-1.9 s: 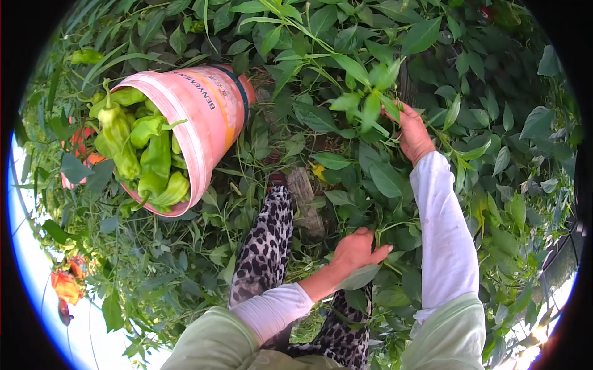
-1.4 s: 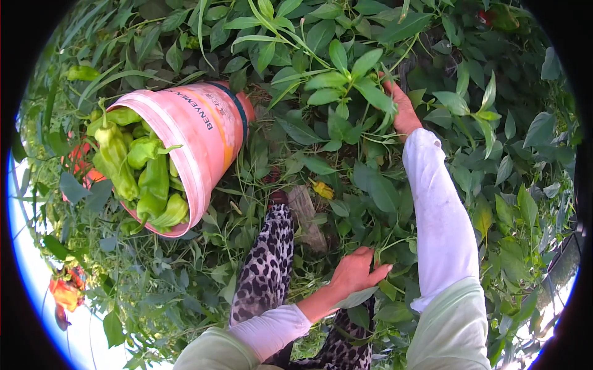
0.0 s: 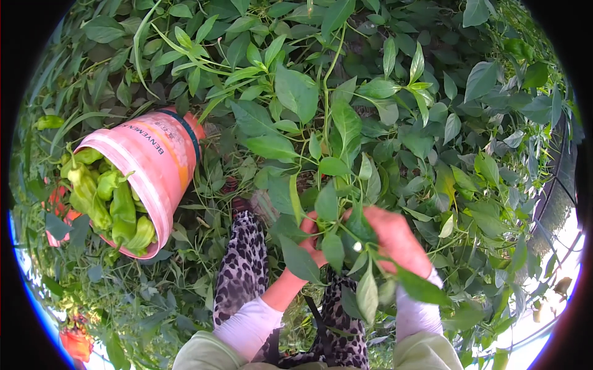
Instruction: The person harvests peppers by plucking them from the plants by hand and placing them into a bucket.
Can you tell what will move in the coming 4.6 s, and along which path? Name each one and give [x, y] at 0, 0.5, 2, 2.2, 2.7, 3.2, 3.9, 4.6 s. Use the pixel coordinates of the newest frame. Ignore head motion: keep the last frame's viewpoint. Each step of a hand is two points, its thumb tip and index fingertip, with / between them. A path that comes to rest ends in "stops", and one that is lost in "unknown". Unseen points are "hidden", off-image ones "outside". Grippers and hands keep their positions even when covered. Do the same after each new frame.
left hand: [332, 239]/[324, 209] [317, 231]/[324, 220] [332, 260]/[316, 236] [378, 284]/[371, 253] [375, 270]/[379, 261] [390, 264]/[391, 256] [393, 287]/[399, 272] [395, 296]/[410, 277]
right hand: [360, 230]/[352, 205] [404, 140]/[410, 138] [371, 242]/[364, 243] [360, 265]/[358, 252] [443, 235]/[442, 209] [421, 245]/[413, 233] [470, 257]/[469, 232] [411, 207]/[405, 194]

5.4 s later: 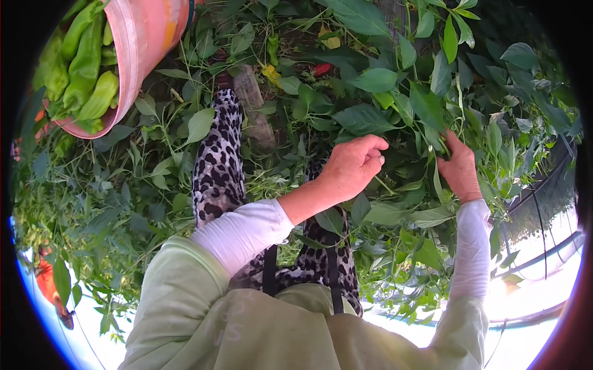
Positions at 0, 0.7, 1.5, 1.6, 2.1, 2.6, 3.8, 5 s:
plump green pepper with curved stem: hidden [453, 204] [266, 104] [136, 71] [78, 36] [68, 51] stops
left hand: [379, 160]/[382, 147] [392, 188]/[412, 153] [389, 160]/[387, 135] [388, 156]/[387, 130] [386, 145]/[385, 116] [375, 159]/[376, 138] [382, 207]/[381, 181] [362, 110]/[368, 127]
right hand: [438, 157]/[441, 128] [442, 213]/[452, 191] [213, 205]/[242, 48] [92, 141]/[78, 46] unknown

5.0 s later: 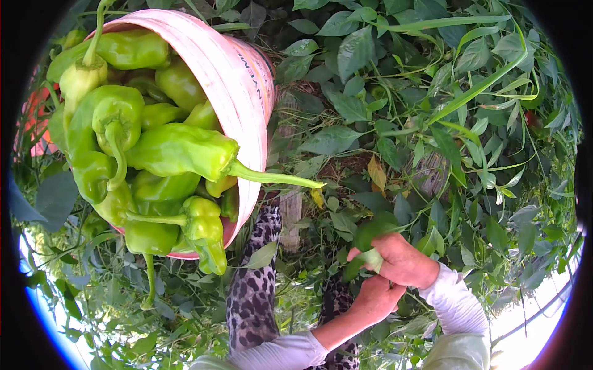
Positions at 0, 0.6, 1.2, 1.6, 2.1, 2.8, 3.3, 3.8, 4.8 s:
small green pepper: hidden hidden [396, 298] [392, 294] [392, 285] [383, 295] [385, 295] [383, 295] [119, 296]
long tapered green pepper: hidden hidden [444, 193] [434, 235] [436, 287] [413, 268] [407, 261] [414, 271] [117, 278]
left hand: [403, 280]/[401, 286] [410, 292]/[412, 285] [406, 270]/[411, 269] [395, 261]/[401, 259] [395, 260]/[395, 248] [394, 252]/[392, 249] [397, 250]/[394, 247] [395, 254]/[394, 252] [83, 307]/[68, 241]
right hand: [368, 255]/[368, 248] [374, 92]/[382, 87] [493, 149]/[483, 143] [454, 195]/[452, 190] [459, 232]/[449, 206] [367, 128]/[362, 112] [432, 50]/[425, 42] [502, 107]/[501, 79] [474, 165]/[469, 161]

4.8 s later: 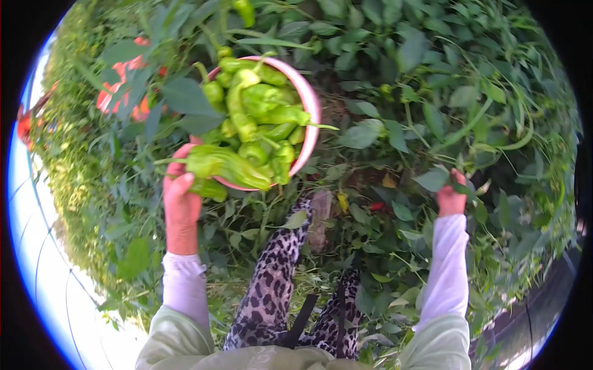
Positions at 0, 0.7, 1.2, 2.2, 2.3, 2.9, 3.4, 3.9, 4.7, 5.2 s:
small green pepper: [208, 190] [217, 158] [217, 158] hidden hidden hidden hidden hidden hidden hidden
long tapered green pepper: [227, 166] [219, 132] [219, 132] [219, 132] [219, 132] [219, 132] hidden hidden hidden hidden
slender green pepper: hidden hidden hidden [280, 205] [233, 183] [209, 152] hidden hidden hidden hidden
left hand: [192, 173]/[197, 143] [192, 135]/[183, 131] [397, 155]/[402, 121] [292, 180]/[291, 166] [240, 151]/[238, 143] [207, 139]/[195, 119] [392, 306]/[399, 288] [462, 311]/[467, 299] [468, 287]/[476, 283] [444, 301]/[443, 296]
right hand: [456, 172]/[453, 170] [457, 177]/[454, 176] [473, 184]/[469, 182] [421, 291]/[435, 277] [420, 291]/[432, 278] [421, 302]/[425, 296] [418, 302]/[422, 296] [433, 328]/[439, 320] [455, 304]/[457, 303] [467, 301]/[467, 298]

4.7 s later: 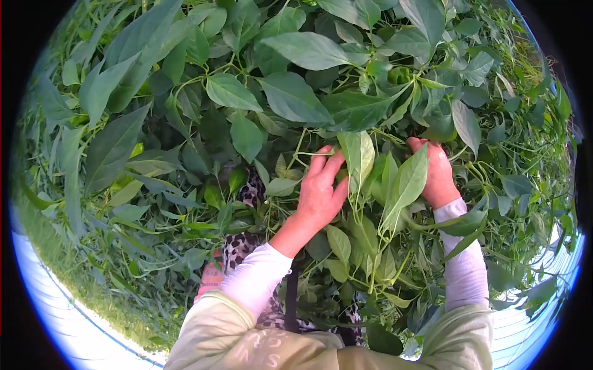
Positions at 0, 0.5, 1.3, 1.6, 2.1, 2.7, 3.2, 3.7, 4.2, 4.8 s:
wrinkled green pepper: hidden hidden hidden [519, 170] [326, 188] [337, 210] [350, 197] [352, 203] [352, 206] [345, 203]
left hand: [350, 183]/[350, 159] [366, 219]/[368, 204] [351, 195]/[360, 189] [331, 194]/[368, 174] [316, 184]/[353, 150] [342, 208]/[361, 188] [365, 201]/[357, 144] [370, 209]/[366, 162] [367, 214]/[367, 170] [348, 194]/[368, 161]
right hand: [410, 160]/[412, 150] [414, 132]/[414, 122] [455, 81]/[450, 77] [542, 131]/[535, 136] [330, 117]/[337, 109] [424, 108]/[427, 98] [430, 117]/[430, 107] outside [425, 32]/[420, 36] [504, 65]/[497, 63]

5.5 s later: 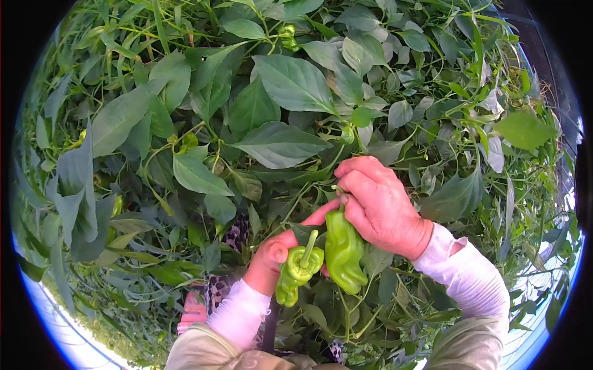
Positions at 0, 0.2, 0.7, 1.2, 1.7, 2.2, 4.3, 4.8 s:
wrinkled green pepper: [298, 273] [294, 269] [275, 264] [274, 264] [271, 258] [263, 291] hidden [337, 238]
large curved green pepper: [344, 250] [345, 258] [328, 254] [324, 249] [316, 236] hidden hidden hidden
left hand: [288, 250]/[333, 205] [286, 247]/[332, 211] [278, 231]/[324, 211] [272, 223]/[301, 200] [254, 225]/[296, 199] [259, 268]/[282, 244] [306, 175]/[307, 162] [345, 270]/[337, 233]
right hand: [345, 197]/[343, 186] [336, 198]/[330, 187] [404, 87]/[404, 74] [427, 161]/[431, 133] [431, 198]/[442, 182] [403, 201]/[408, 184] [408, 222]/[411, 203] [392, 221]/[403, 205]

